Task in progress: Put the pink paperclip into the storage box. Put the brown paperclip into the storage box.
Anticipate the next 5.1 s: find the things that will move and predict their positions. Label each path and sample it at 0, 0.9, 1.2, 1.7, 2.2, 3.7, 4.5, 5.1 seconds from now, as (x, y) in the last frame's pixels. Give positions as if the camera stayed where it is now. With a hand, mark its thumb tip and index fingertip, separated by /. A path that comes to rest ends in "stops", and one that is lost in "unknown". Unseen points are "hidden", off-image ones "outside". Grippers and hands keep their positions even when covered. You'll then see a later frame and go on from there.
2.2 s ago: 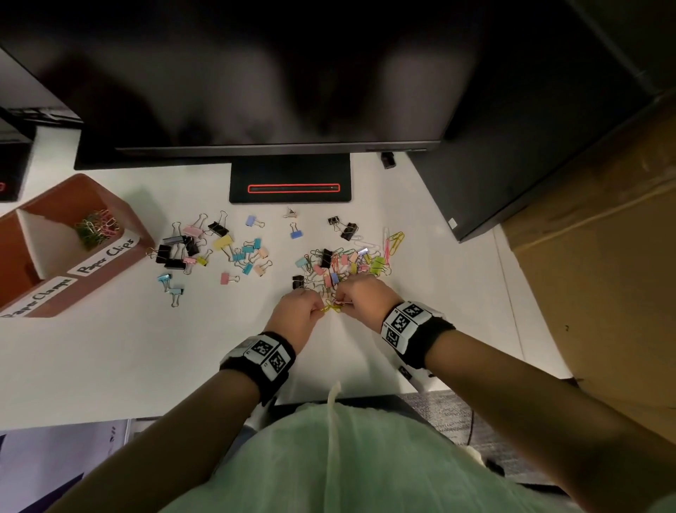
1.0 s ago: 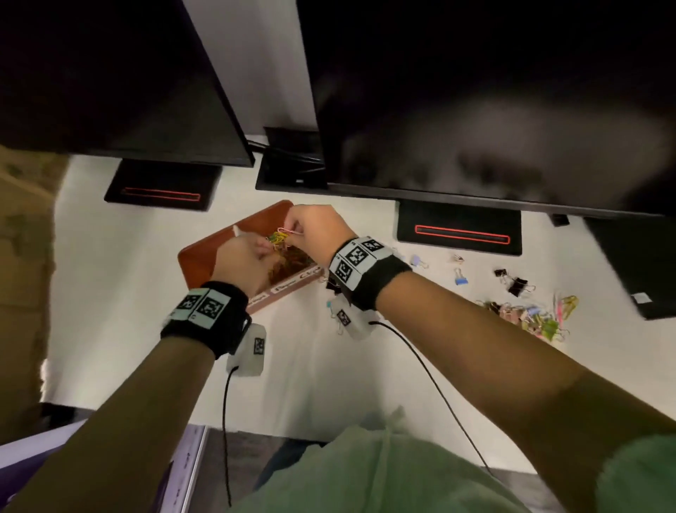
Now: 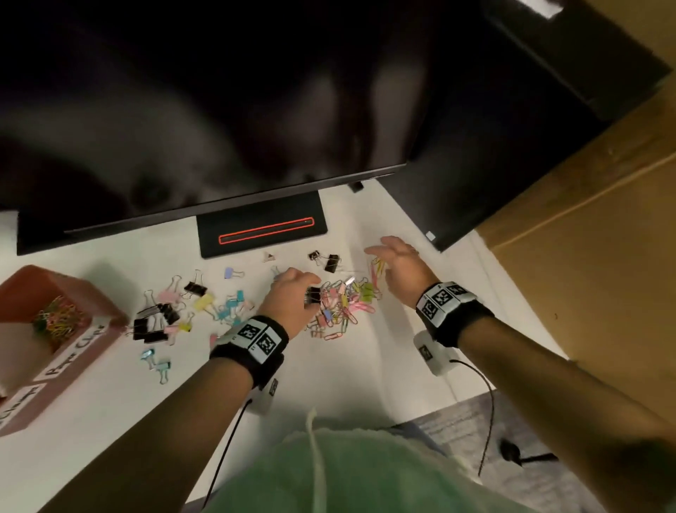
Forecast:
black binder clip: (291, 326) (291, 326) (291, 326) (291, 326) (291, 326) (291, 326) (265, 309) (253, 306)
black binder clip: (313, 295) (261, 271) stops
left hand: (317, 303)/(320, 281) (327, 287)/(310, 263) (310, 289)/(306, 276) (307, 295)/(309, 290) (302, 284)/(303, 279) (281, 314)/(284, 295) (263, 291)/(265, 285) (300, 315)/(299, 311)
right hand: (397, 273)/(367, 252) (376, 271)/(374, 269) (366, 266)/(362, 265) (343, 274)/(336, 269) (353, 273)/(348, 271) (334, 297)/(327, 282) (368, 244)/(362, 238) (371, 277)/(368, 276)

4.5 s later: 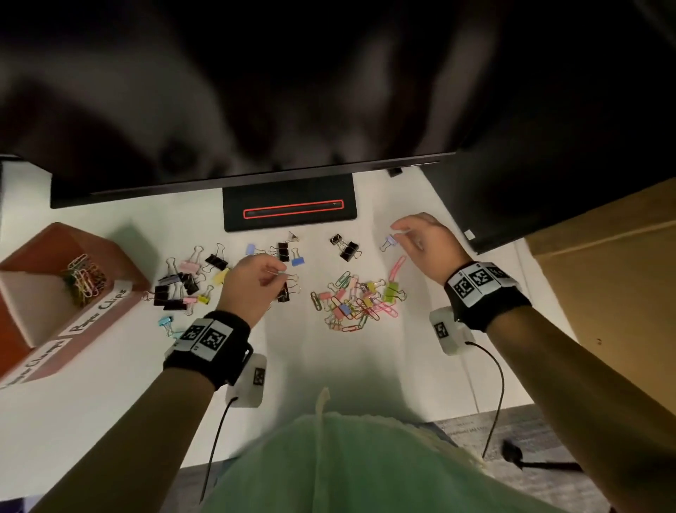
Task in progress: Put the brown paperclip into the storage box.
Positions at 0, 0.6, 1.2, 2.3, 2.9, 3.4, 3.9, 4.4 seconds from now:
brown paperclip: hidden hidden hidden (328, 309) (317, 316) (318, 315) (301, 310) (52, 286)
pink paperclip: (397, 267) (390, 273) (359, 286) (361, 275) (370, 283) (356, 274) (342, 289) (51, 284)
left hand: (283, 274)/(285, 268) (317, 302)/(317, 298) (332, 314)/(344, 300) (325, 311)/(329, 300) (312, 315)/(311, 311) (311, 314)/(313, 310) (295, 309)/(298, 307) (55, 295)/(47, 287)
right hand: (399, 237)/(393, 229) (397, 272)/(393, 270) (374, 284)/(365, 284) (369, 271)/(360, 271) (370, 278)/(367, 279) (365, 273)/(356, 267) (353, 284)/(348, 288) (63, 286)/(59, 275)

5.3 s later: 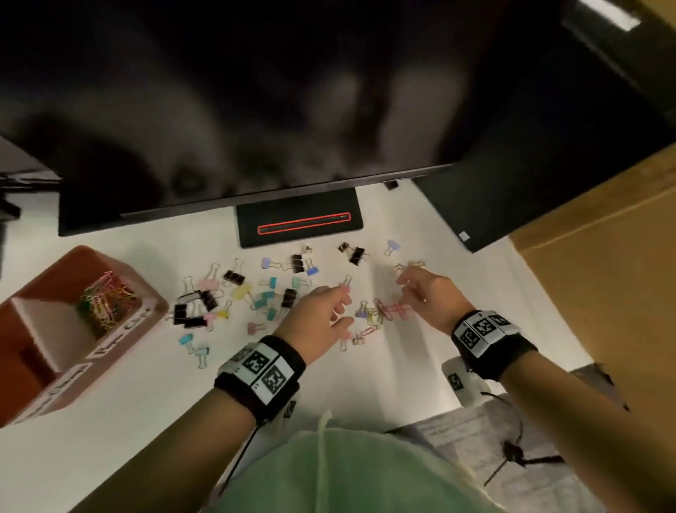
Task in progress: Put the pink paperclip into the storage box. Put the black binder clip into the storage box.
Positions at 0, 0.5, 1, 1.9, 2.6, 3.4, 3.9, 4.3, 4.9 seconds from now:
pink paperclip: (382, 310) (382, 310) (391, 312) (366, 310) (326, 310) (277, 334) (54, 306) hidden hidden
bunch of pink paperclips: (399, 309) (399, 309) (399, 309) (397, 307) (367, 328) (372, 326) (259, 282) (80, 286) hidden
left hand: (351, 314)/(352, 300) (363, 303)/(368, 293) (384, 317)/(384, 296) (351, 316)/(352, 314) (314, 321)/(313, 321) (266, 346)/(265, 343) (89, 335)/(88, 329) (33, 310)/(36, 283) (213, 360)/(195, 314)
right hand: (406, 292)/(397, 283) (434, 294)/(419, 278) (423, 296)/(423, 294) (402, 306)/(404, 306) (368, 330)/(366, 325) (371, 329)/(369, 328) (252, 292)/(255, 287) (76, 306)/(81, 271) (198, 331)/(185, 294)

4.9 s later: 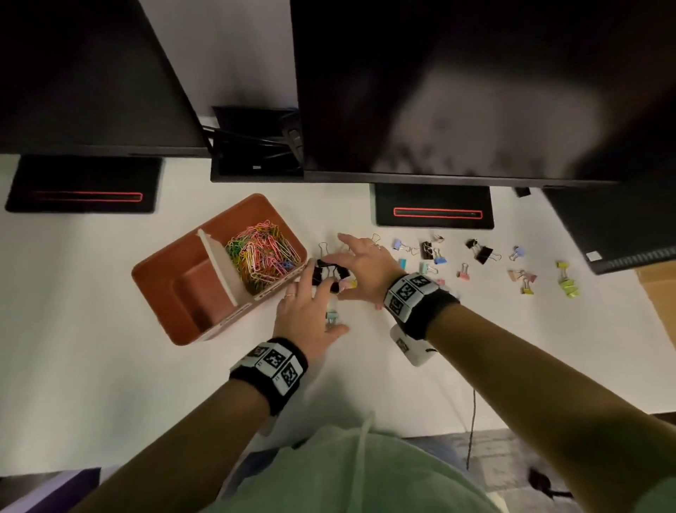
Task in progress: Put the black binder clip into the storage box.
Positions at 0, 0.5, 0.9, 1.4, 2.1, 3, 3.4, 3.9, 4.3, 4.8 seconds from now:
bunch of black and teal binder clips: (325, 277) (316, 305) (313, 311) (305, 313) (192, 276) (201, 294) (201, 294) (201, 294) hidden hidden
black binder clip: hidden (315, 269) (315, 269) (315, 269) hidden (344, 251) (371, 292) (354, 291) (263, 278) hidden
black binder clip: hidden (332, 293) (332, 293) (332, 293) hidden (325, 320) (331, 328) (338, 339) (196, 302) hidden
black binder clip: hidden (360, 346) (360, 346) (360, 346) (360, 346) (360, 346) (364, 351) (339, 341) (198, 303) hidden
left hand: (348, 326)/(334, 279) (326, 314)/(322, 303) (322, 320)/(321, 297) (319, 326)/(317, 299) (175, 287)/(182, 260) (330, 331)/(323, 316) (360, 358)/(377, 331) (338, 348)/(343, 342) (215, 313)/(209, 295) (215, 301)/(220, 274)
right hand: (336, 296)/(325, 259) (341, 291)/(335, 284) (352, 285)/(348, 281) (341, 283)/(337, 280) (234, 261)/(226, 253) (348, 263)/(342, 245) (373, 303)/(366, 292) (358, 299)/(346, 286) (270, 290)/(249, 266) (301, 270)/(292, 246)

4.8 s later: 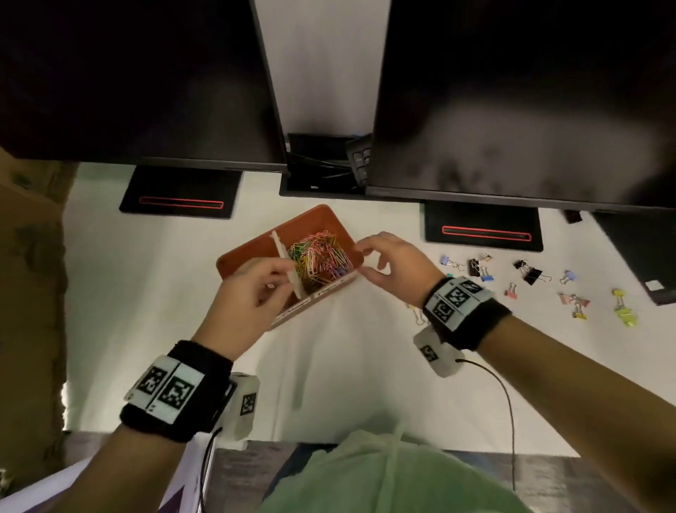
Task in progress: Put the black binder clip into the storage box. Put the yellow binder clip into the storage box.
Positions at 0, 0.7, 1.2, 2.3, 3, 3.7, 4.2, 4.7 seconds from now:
yellow binder clip: hidden (434, 337) (409, 322) (390, 334) (258, 281) hidden hidden hidden
bunch of teal binder clips: hidden (449, 313) (444, 311) (437, 327) (286, 278) hidden hidden hidden
black binder clip: (473, 268) (473, 268) (473, 268) (473, 268) (473, 268) (473, 268) (472, 286) (476, 288)
left hand: (290, 286)/(298, 263) (443, 346)/(436, 320) (409, 332)/(414, 310) (392, 336)/(397, 326) (257, 258)/(264, 266) (425, 304)/(431, 283) (419, 312)/(420, 309) (451, 305)/(461, 284)
right hand: (361, 270)/(353, 249) (453, 327)/(447, 309) (452, 319)/(440, 293) (434, 335)/(425, 324) (270, 291)/(274, 279) (466, 297)/(469, 257) (464, 293)/(468, 286) (474, 295)/(476, 283)

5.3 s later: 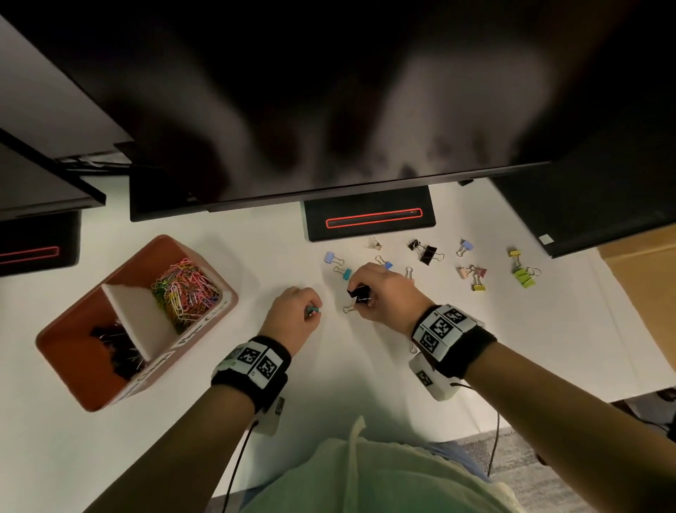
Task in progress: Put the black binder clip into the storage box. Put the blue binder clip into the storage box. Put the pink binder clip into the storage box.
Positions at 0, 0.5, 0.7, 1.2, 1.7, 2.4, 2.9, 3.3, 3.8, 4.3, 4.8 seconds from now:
black binder clip: (361, 294) (128, 363) (74, 365) hidden hidden hidden hidden hidden hidden hidden hidden
black binder clip: (361, 291) (123, 362) (67, 365) hidden hidden hidden hidden hidden hidden hidden hidden
blue binder clip: (387, 264) (387, 264) (387, 264) (385, 267) (384, 270) (393, 260) (379, 265) (279, 299) (102, 357) hidden hidden
light blue binder clip: (328, 257) (328, 257) (328, 257) (328, 257) (331, 272) (334, 294) (339, 310) (182, 338) hidden hidden hidden
teal binder clip: (346, 274) (346, 274) (346, 274) (346, 274) (348, 279) (339, 296) (340, 312) (191, 334) hidden hidden hidden
left hand: (316, 311)/(319, 305) (89, 348)/(91, 352) outside/(72, 333) (274, 307)/(275, 285) (354, 283)/(359, 264) (351, 302)/(351, 284) (349, 316)/(348, 307) (214, 332)/(198, 324) (16, 340)/(67, 336) (337, 318)/(347, 288) (380, 306)/(384, 301)
right hand: (358, 306)/(351, 291) (129, 384)/(108, 368) (64, 396)/(48, 356) (344, 281)/(336, 252) (379, 282)/(367, 259) (383, 268)/(374, 244) (374, 268)/(372, 269) (265, 313)/(258, 311) (103, 372)/(108, 356) (419, 354)/(401, 322) (432, 339)/(420, 331)

